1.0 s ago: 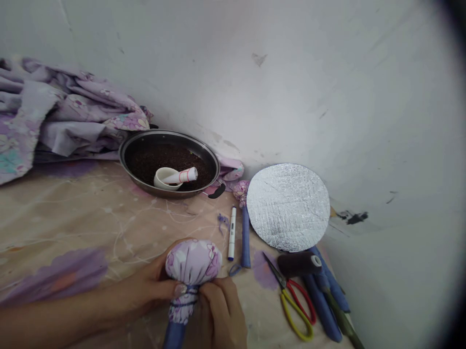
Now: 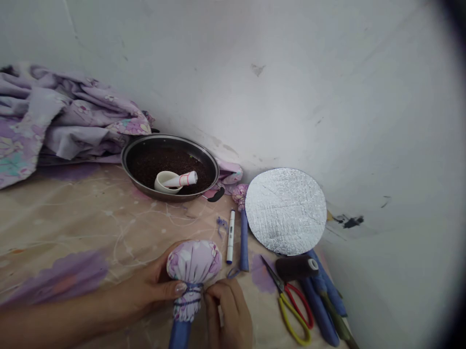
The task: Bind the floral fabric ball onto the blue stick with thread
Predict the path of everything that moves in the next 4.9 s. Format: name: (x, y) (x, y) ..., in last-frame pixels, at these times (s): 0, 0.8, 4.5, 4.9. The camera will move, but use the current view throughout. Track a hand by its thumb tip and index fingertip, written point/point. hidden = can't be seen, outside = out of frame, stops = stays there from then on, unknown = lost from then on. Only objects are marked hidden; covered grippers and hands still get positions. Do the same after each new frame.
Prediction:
left hand: (182, 288)/(197, 249) (183, 299)/(202, 247) (187, 285)/(203, 248) (186, 284)/(202, 248)
right hand: (197, 293)/(204, 288) (204, 283)/(190, 297) (213, 290)/(197, 296) (212, 286)/(201, 293)

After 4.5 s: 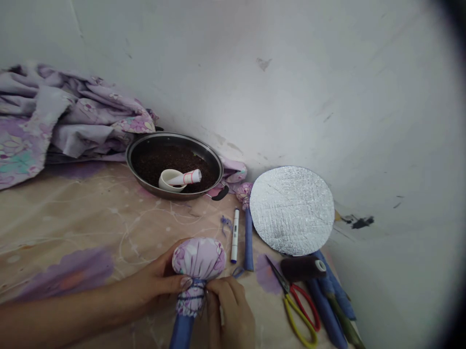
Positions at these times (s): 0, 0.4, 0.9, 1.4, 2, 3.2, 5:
needle with dark thread: hidden hidden hidden hidden hidden (204, 287) (225, 300)
left hand: (192, 285)/(207, 247) (190, 283)/(206, 247) (186, 283)/(201, 246) (185, 284)/(199, 243) stops
right hand: (217, 289)/(201, 295) (216, 286)/(205, 293) (219, 287)/(207, 300) (217, 283)/(205, 296) (211, 274)/(195, 288) (214, 272)/(200, 287) (232, 317)/(223, 331)

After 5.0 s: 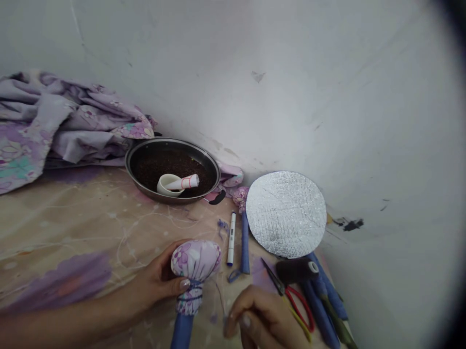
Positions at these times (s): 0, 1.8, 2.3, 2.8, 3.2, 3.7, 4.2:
needle with dark thread: (221, 302) hidden hidden hidden (207, 298) (203, 296) (203, 296)
left hand: (185, 283)/(193, 246) (186, 277)/(191, 242) (188, 283)/(193, 245) (191, 297)/(206, 250) (190, 296)/(207, 253) stops

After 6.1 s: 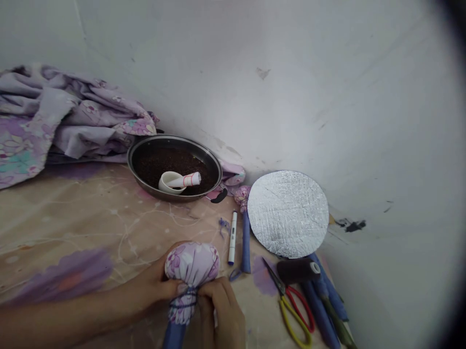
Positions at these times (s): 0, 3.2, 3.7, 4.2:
left hand: (193, 286)/(204, 252) (187, 292)/(198, 282) (184, 293)/(196, 276) (189, 296)/(205, 260)

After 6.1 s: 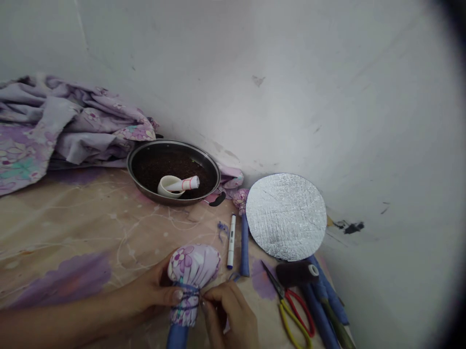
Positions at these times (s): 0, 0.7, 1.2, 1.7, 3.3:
needle with dark thread: (201, 298) (205, 294) (207, 288) (210, 282) (242, 290)
right hand: (212, 299)/(198, 310) (217, 297)/(203, 306) (207, 285)/(191, 301) (217, 276)/(206, 291) (281, 285)/(273, 297)

